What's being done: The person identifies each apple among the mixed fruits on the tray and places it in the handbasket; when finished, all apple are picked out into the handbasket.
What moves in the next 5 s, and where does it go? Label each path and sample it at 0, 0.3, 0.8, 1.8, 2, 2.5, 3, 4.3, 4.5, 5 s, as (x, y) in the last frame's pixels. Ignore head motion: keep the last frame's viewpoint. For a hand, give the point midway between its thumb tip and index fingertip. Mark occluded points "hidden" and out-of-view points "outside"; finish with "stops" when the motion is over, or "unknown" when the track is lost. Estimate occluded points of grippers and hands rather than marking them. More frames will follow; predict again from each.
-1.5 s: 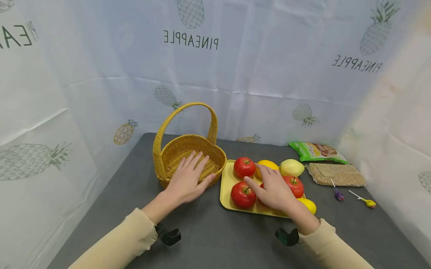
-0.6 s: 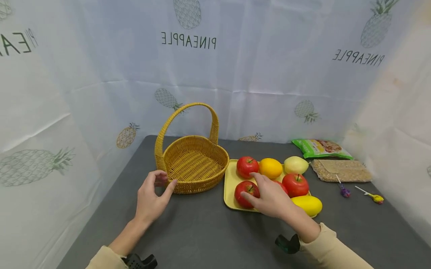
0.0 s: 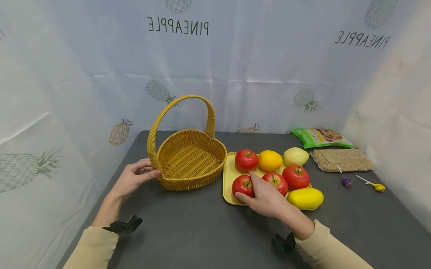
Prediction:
red apple: (243, 188) (239, 186) (238, 180) (222, 156) (216, 155) (210, 150) (203, 148) (195, 143) (195, 145) (192, 147)
right hand: (243, 185) (238, 187) (237, 183) (221, 154) (216, 153) (208, 147) (202, 145) (194, 142) (193, 143) (190, 144)

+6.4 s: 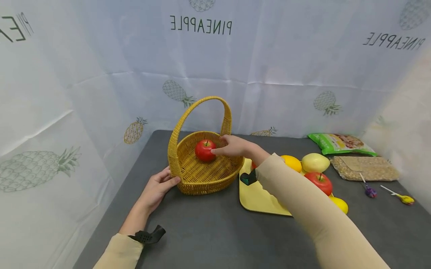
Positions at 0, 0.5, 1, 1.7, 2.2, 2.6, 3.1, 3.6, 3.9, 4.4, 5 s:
red apple: (254, 165) (254, 165) (254, 165) (254, 165) (254, 165) (269, 167) (265, 165) (261, 166) (261, 165) (262, 152) (257, 144)
right hand: (216, 145) (226, 146) (239, 145) (251, 153) (264, 154) (268, 158) (262, 159) (257, 162) (257, 162) (257, 152) (250, 145)

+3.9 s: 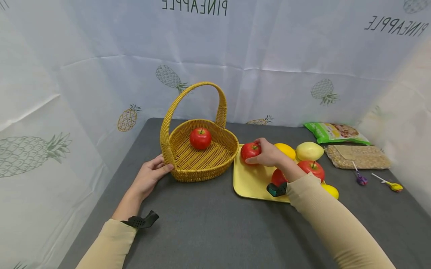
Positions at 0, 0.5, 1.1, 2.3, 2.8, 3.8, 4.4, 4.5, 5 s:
red apple: (251, 153) (251, 144) (245, 136) (213, 140) (199, 148) (188, 146) (186, 150) stops
right hand: (252, 152) (252, 142) (245, 134) (213, 137) (197, 144) (184, 143) (182, 146) (182, 147) (186, 145)

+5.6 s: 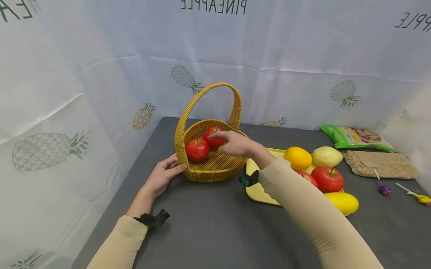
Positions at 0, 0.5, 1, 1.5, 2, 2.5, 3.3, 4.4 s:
red apple with yellowish top: (308, 180) (308, 180) (308, 180) (308, 180) (308, 180) (288, 185) (278, 187) (260, 183)
right hand: (214, 145) (248, 154) (274, 162) (288, 169) (305, 172) (299, 176) (286, 177) (270, 177)

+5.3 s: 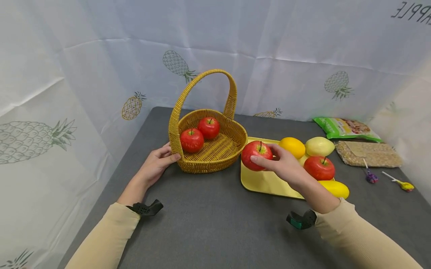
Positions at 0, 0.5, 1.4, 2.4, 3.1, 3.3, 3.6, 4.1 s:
red apple with yellowish top: (257, 155) (244, 145) (231, 141) (225, 143) (220, 147) (217, 148) (213, 150) (209, 152)
right hand: (257, 152) (244, 143) (230, 139) (222, 140) (217, 144) (215, 145) (211, 147) (206, 150)

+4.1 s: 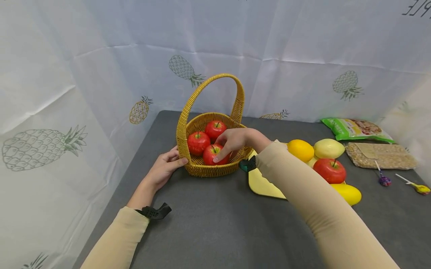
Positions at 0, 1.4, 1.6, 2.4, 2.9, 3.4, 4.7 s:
right hand: (214, 154) (216, 151) (223, 149) (259, 155) (278, 153) (294, 152) (331, 154)

